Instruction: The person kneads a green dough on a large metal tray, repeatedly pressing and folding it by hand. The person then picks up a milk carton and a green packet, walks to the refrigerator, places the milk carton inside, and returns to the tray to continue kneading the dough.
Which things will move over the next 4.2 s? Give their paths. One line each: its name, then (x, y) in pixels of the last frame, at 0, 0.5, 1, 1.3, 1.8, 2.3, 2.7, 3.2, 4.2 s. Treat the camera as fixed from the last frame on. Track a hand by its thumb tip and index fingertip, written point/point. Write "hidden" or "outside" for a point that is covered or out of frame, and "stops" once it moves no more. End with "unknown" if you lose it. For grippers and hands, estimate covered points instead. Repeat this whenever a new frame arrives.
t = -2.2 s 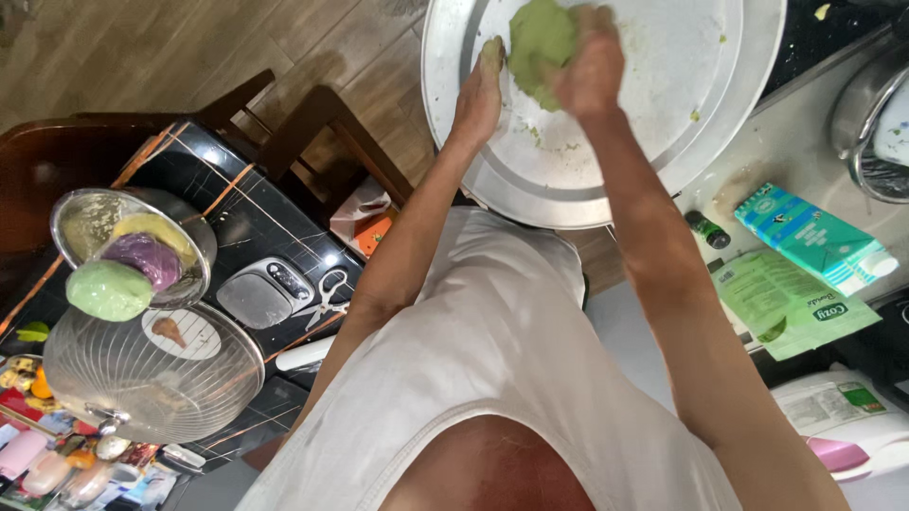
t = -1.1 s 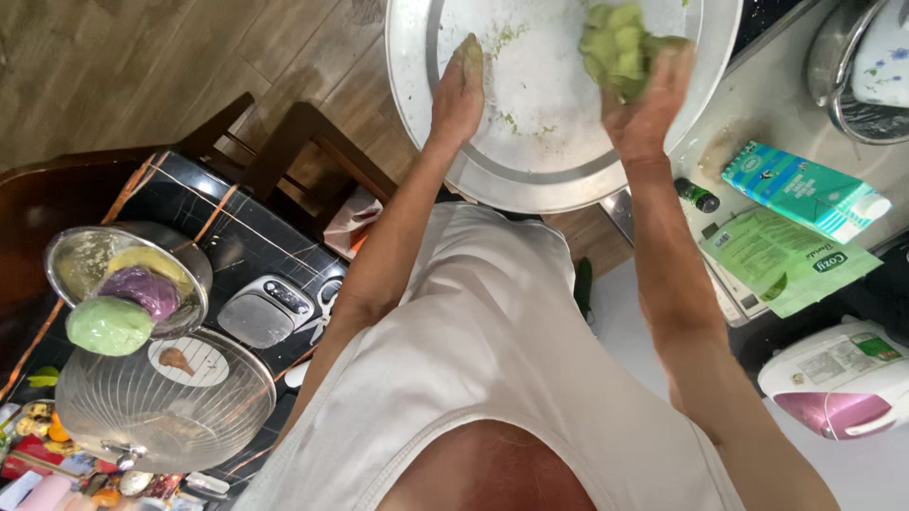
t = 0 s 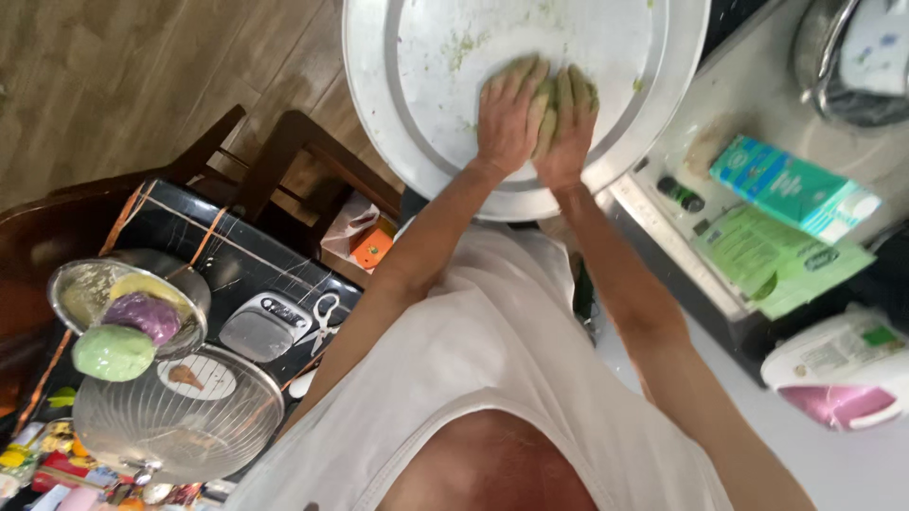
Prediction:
olive green dough lump: (543, 109) (544, 93) (533, 121) (533, 90) (537, 105) (526, 104) (531, 104) (537, 100) (540, 101)
left hand: (546, 100)/(543, 66) (548, 48)/(541, 54) (535, 156)/(526, 102) (533, 116)/(530, 71) (522, 136)/(515, 90) (513, 136)/(503, 92) (506, 140)/(489, 90) (529, 133)/(498, 78) (515, 76)/(514, 51)
right hand: (547, 108)/(566, 73) (556, 53)/(565, 51) (528, 159)/(550, 107) (528, 123)/(550, 74) (548, 140)/(553, 116) (543, 142)/(549, 118) (556, 128)/(551, 114) (564, 119)/(575, 98) (573, 47)/(563, 49)

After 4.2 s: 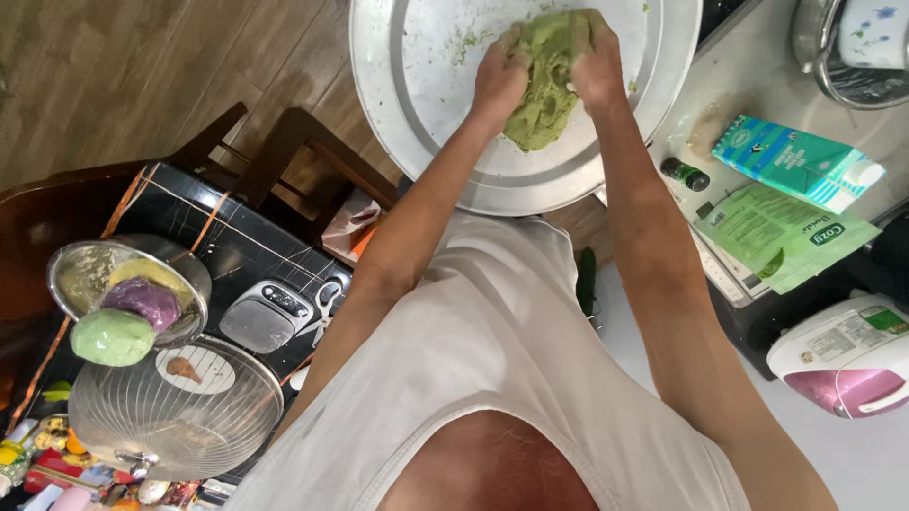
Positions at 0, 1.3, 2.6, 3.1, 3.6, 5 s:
olive green dough lump: (545, 78) (533, 100) (532, 96) (526, 91) (534, 95) (535, 63)
left hand: (521, 52)/(519, 29) (535, 40)/(530, 37) (498, 94)/(501, 68) (513, 102)/(491, 69) (519, 108)/(493, 70) (492, 66)/(488, 42)
right hand: (579, 21)/(568, 25) (540, 93)/(546, 58) (568, 117)/(551, 93) (563, 90)/(562, 51) (591, 80)/(599, 68) (510, 49)/(533, 8)

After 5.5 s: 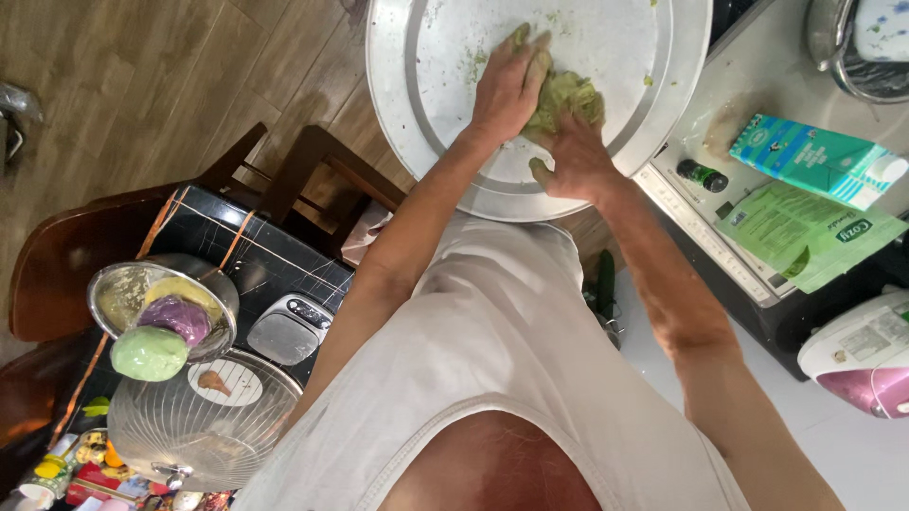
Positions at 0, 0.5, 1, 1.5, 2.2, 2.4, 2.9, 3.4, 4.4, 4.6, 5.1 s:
olive green dough lump: (557, 105) (554, 91) (572, 96) (550, 89) (525, 73) (523, 75) (536, 81) (543, 101) (544, 92) (560, 81) (524, 12)
left hand: (541, 61)/(542, 32) (559, 75)/(554, 58) (548, 65)/(556, 32) (526, 86)/(519, 52) (500, 57)/(501, 40) (496, 57)/(500, 35) (508, 74)/(504, 57) (516, 88)/(514, 81) (541, 75)/(539, 50) (501, 45)/(506, 8) (455, 69)/(456, 53)
right hand: (538, 162)/(528, 126) (560, 104)/(565, 78) (589, 93)/(578, 83) (587, 74)/(578, 78) (507, 77)/(522, 45) (504, 71)/(522, 35) (564, 44)/(560, 42) (563, 68)/(570, 88) (551, 72)/(549, 63) (583, 43)/(565, 48) outside

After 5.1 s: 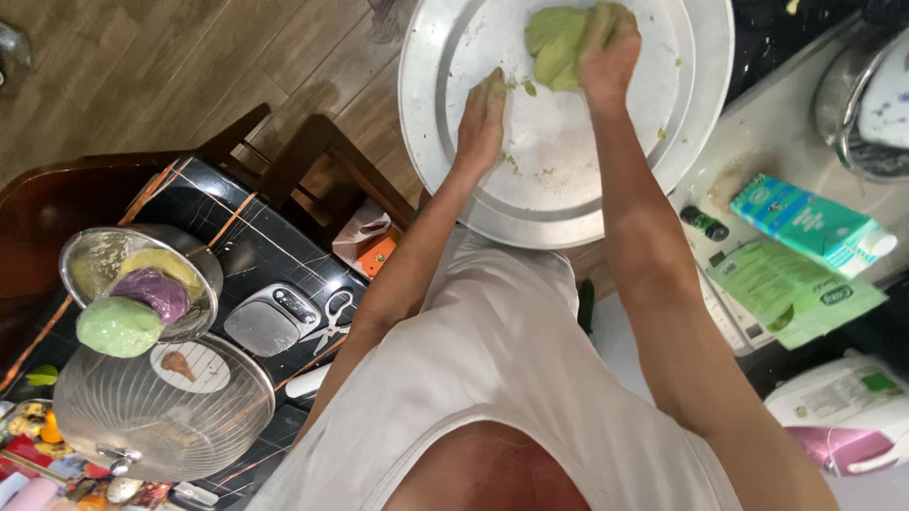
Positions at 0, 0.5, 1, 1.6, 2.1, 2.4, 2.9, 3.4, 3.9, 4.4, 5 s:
olive green dough lump: (570, 45) (559, 84) (569, 117) (562, 150) (634, 110) (584, 113) (575, 119) (589, 113) (569, 129) (599, 112) (571, 128)
left hand: (498, 87)/(497, 72) (485, 78)/(489, 62) (542, 82)/(559, 73) (535, 78)/(587, 100) (518, 63)/(570, 72) (557, 63)/(594, 70) (563, 78)/(595, 88) (539, 66)/(573, 68) (546, 64)/(597, 71) (545, 84)/(548, 39) (557, 84)/(592, 89)
right hand: (606, 7)/(603, 7) (588, 48)/(574, 53) (610, 96)/(587, 92) (570, 127)/(595, 68) (650, 95)/(645, 72) (595, 128)/(605, 77) (671, 88)/(627, 49) (616, 112)/(611, 79) (610, 105)/(602, 57) (646, 95)/(629, 64) (717, 90)/(701, 41)

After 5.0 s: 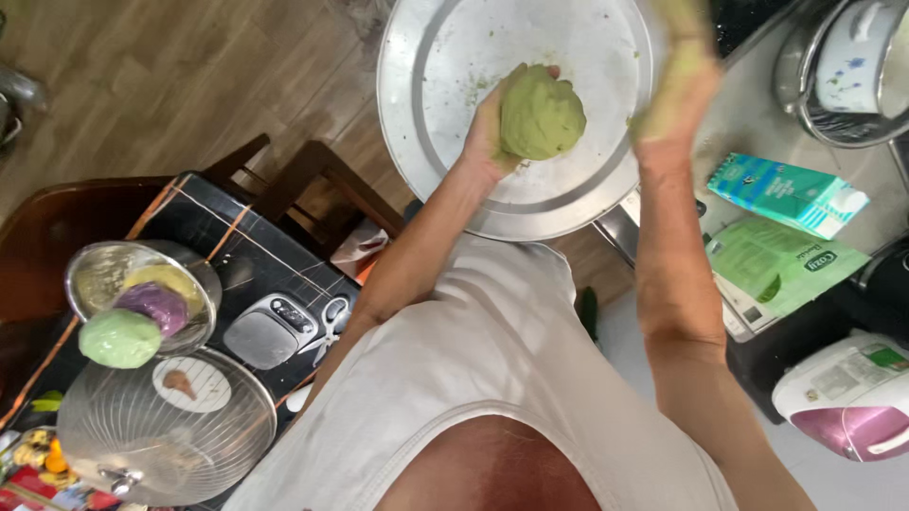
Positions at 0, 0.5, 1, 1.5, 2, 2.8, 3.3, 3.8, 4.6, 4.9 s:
olive green dough lump: (541, 114) (535, 115) (562, 108) (545, 121) (541, 117) (554, 94) (547, 108) (537, 111) (574, 104) (554, 119)
left hand: (523, 73)/(556, 76) (520, 75)/(553, 69) (524, 56)/(536, 36) (536, 86)/(557, 94) (516, 78)/(545, 75) (517, 66)/(540, 51) (524, 60)/(558, 63) (509, 63)/(549, 63) (513, 72)/(519, 41) (525, 76)/(563, 55)
right hand: (650, 43)/(631, 3) (579, 70)/(572, 31) (594, 78)/(577, 50) (524, 120)/(526, 96) (567, 91)/(561, 57) (576, 85)/(583, 36) (592, 75)/(594, 26) (637, 47)/(604, 10) (624, 72)/(587, 54) (578, 91)/(559, 76)

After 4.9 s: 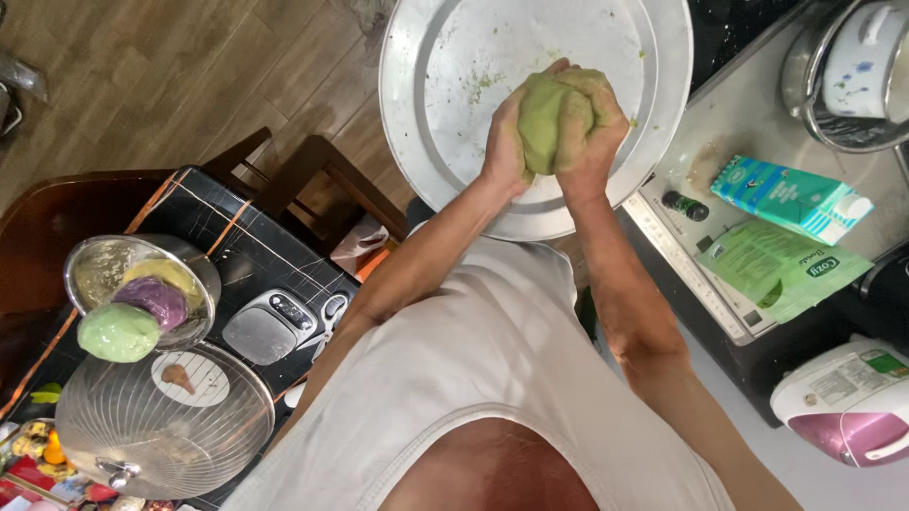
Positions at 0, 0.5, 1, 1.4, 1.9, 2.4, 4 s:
olive green dough lump: (554, 121) (546, 120) (535, 116) (545, 126) (539, 115) (551, 116) (587, 33)
left hand: (526, 76)/(565, 56) (489, 69)/(547, 69) (513, 71)/(550, 77) (526, 86)/(549, 74) (527, 81)/(544, 59) (538, 81)/(547, 57) (414, 126)/(380, 100)
right hand: (579, 94)/(560, 77) (537, 106)/(555, 71) (531, 112)/(554, 64) (562, 86)/(554, 49) (608, 70)/(566, 44) (566, 89)/(557, 65) (588, 15)/outside

